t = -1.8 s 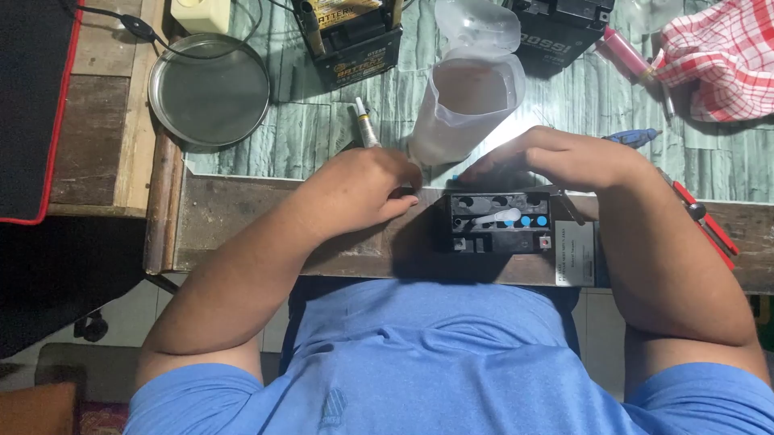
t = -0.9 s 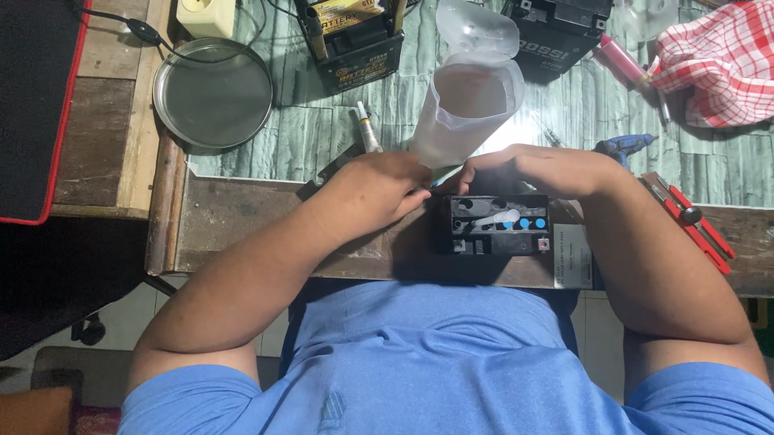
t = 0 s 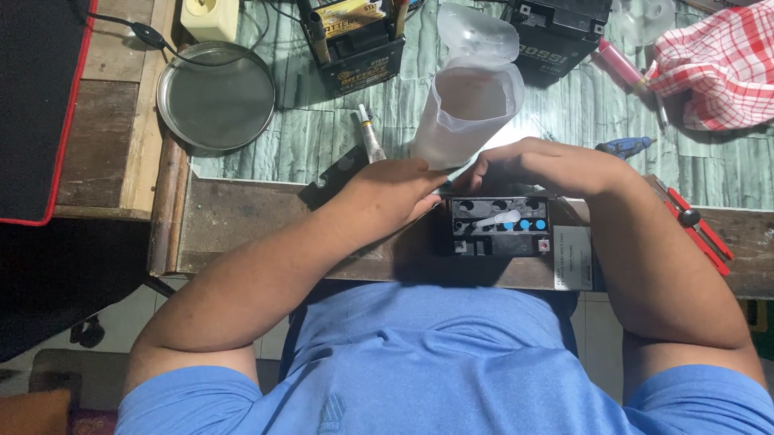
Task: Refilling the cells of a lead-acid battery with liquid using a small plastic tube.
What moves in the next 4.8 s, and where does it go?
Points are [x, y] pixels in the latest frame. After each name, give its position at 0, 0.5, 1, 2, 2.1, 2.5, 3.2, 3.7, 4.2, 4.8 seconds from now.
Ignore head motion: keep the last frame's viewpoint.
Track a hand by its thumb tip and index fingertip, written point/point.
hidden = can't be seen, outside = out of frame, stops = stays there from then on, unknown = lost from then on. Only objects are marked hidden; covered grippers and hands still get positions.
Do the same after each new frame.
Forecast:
small blue cell cap: [508, 226] [508, 226] [508, 226] hidden hidden hidden [530, 162] [482, 160] hidden hidden
left hand: [441, 199]/[437, 184] [444, 194]/[436, 188] [401, 192]/[400, 191] [418, 191]/[400, 181] [418, 191]/[400, 181] [418, 188]/[403, 180] [409, 181]/[385, 180] [403, 185]/[381, 188] [410, 204]/[401, 196] [414, 200]/[403, 188]
right hand: [505, 169]/[461, 180] [504, 182]/[449, 191] [521, 166]/[479, 198] [535, 220]/[556, 229] [522, 222]/[546, 228] [548, 224]/[544, 227] [546, 167]/[538, 170] [502, 167]/[483, 159] [519, 169]/[478, 184] [501, 178]/[451, 194]

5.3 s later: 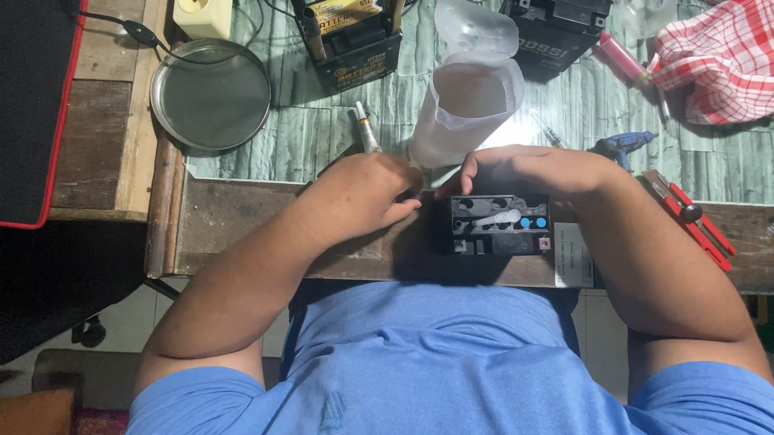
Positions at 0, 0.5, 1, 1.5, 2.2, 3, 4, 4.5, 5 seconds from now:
small blue cell cap: [525, 222] [525, 222] hidden hidden [547, 195] hidden [405, 210] stops
left hand: [420, 201]/[407, 192] [423, 211]/[422, 200] [414, 202]/[411, 195] [418, 203]/[407, 192] [412, 196]/[405, 187] [447, 322]/[447, 315] [394, 230]/[390, 224] stops
right hand: [494, 182]/[454, 200] [491, 175]/[446, 195] [545, 209]/[533, 205] [534, 229]/[521, 224] [572, 219]/[568, 216] [461, 324]/[458, 318] [583, 234]/[578, 224] [551, 231]/[530, 227] [555, 225]/[572, 238]

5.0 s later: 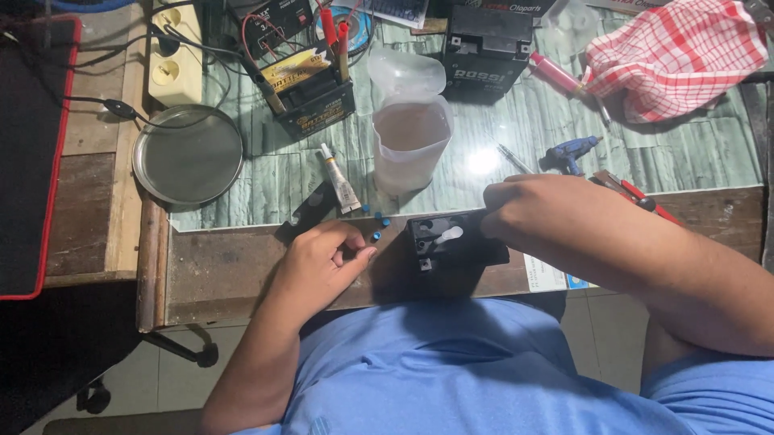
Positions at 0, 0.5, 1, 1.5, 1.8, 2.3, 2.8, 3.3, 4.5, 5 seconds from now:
left hand: [368, 252]/[358, 250] [367, 250]/[358, 251] [366, 252]/[359, 253] [368, 254]/[360, 255] [360, 249]/[350, 256] [403, 322]/[410, 312] [362, 237]/[359, 233] [359, 235]/[359, 233] [443, 249]/[444, 234] [446, 253]/[440, 241]
right hand: [509, 233]/[526, 244] [512, 221]/[514, 233] [504, 240]/[507, 237] [515, 238]/[516, 237] [528, 272]/[523, 270] [409, 318]/[408, 325] [438, 336]/[437, 339] [482, 305]/[475, 292] [459, 239]/[462, 240] [464, 217]/[487, 208]

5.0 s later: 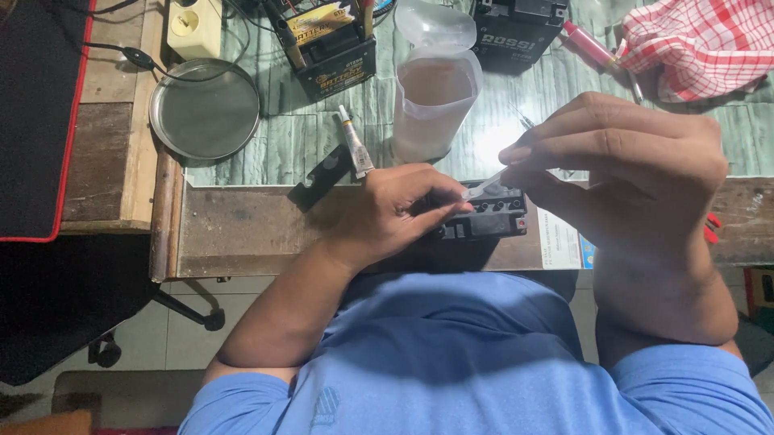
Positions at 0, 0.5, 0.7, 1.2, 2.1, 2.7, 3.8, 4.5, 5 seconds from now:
clear plastic syringe: [483, 187] [470, 196] [472, 193] [469, 194] [465, 194] [384, 164] [373, 187] [363, 188] [357, 190]
thin syringe with white plunger: [526, 122] [526, 122] [526, 122] [526, 122] [526, 122] [526, 122] [603, 142] [499, 173] [450, 185]
left hand: [466, 213]/[460, 200] [467, 215]/[464, 199] [465, 213]/[463, 198] [465, 215]/[463, 198] [463, 208]/[456, 203] [405, 194]/[398, 173] [373, 200]/[367, 189] [384, 183]/[374, 178] [440, 195]/[448, 181]
right hand: [492, 167]/[518, 157] [481, 198]/[480, 200] [490, 187]/[483, 194] [482, 196]/[475, 202] [481, 198]/[475, 200] [597, 133]/[590, 110] [602, 154]/[622, 148] [512, 202]/[546, 169] [475, 202]/[477, 180]

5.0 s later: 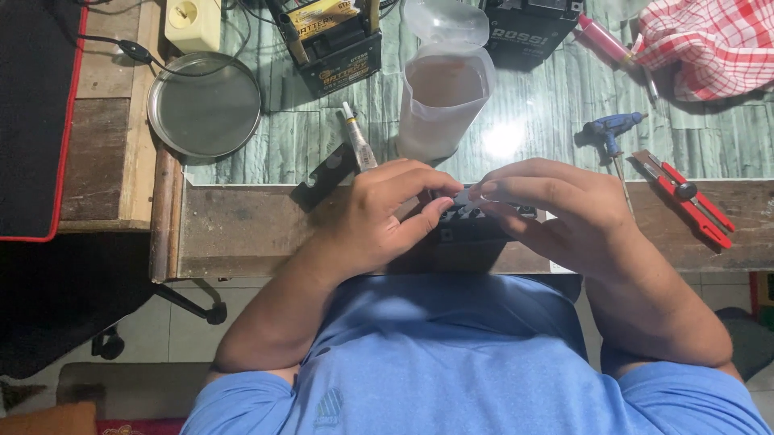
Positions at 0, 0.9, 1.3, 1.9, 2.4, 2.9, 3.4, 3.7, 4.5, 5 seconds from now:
thin syringe with white plunger: [466, 201] [474, 204] [486, 203] [502, 194] [501, 196] [501, 196] [501, 196] [499, 198] [497, 200] [503, 204]
left hand: [449, 202]/[459, 188] [465, 217]/[474, 200] [465, 216]/[475, 205] [467, 217]/[474, 205] [428, 210]/[474, 187] [438, 213]/[473, 187] [444, 211]/[473, 187] [448, 210]/[473, 188] [445, 207]/[471, 191] [442, 222]/[467, 190]
right hand: [487, 210]/[489, 189] [483, 206]/[482, 197] [495, 208]/[515, 191] [523, 175]/[583, 156] [533, 167]/[573, 157] [523, 174]/[566, 160] [520, 176]/[563, 161] [534, 191]/[570, 145] [628, 111]/[502, 116] [593, 159]/[477, 172]

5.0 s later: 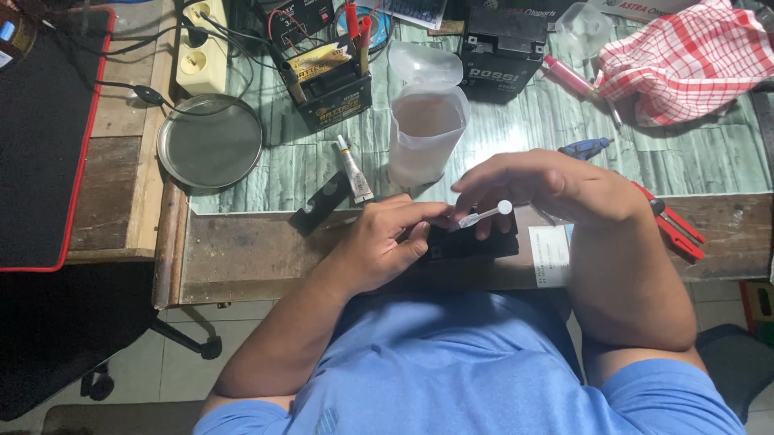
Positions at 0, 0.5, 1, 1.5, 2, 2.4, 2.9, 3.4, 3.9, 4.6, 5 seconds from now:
right hand: [551, 175]/[459, 192] [493, 200]/[447, 224] [498, 197]/[443, 218] [507, 195]/[439, 217] [505, 191]/[441, 211] [507, 192]/[442, 212] [505, 193]/[440, 209] [493, 194]/[435, 215] [498, 195]/[440, 213] [505, 195]/[444, 211] [508, 194]/[445, 208]

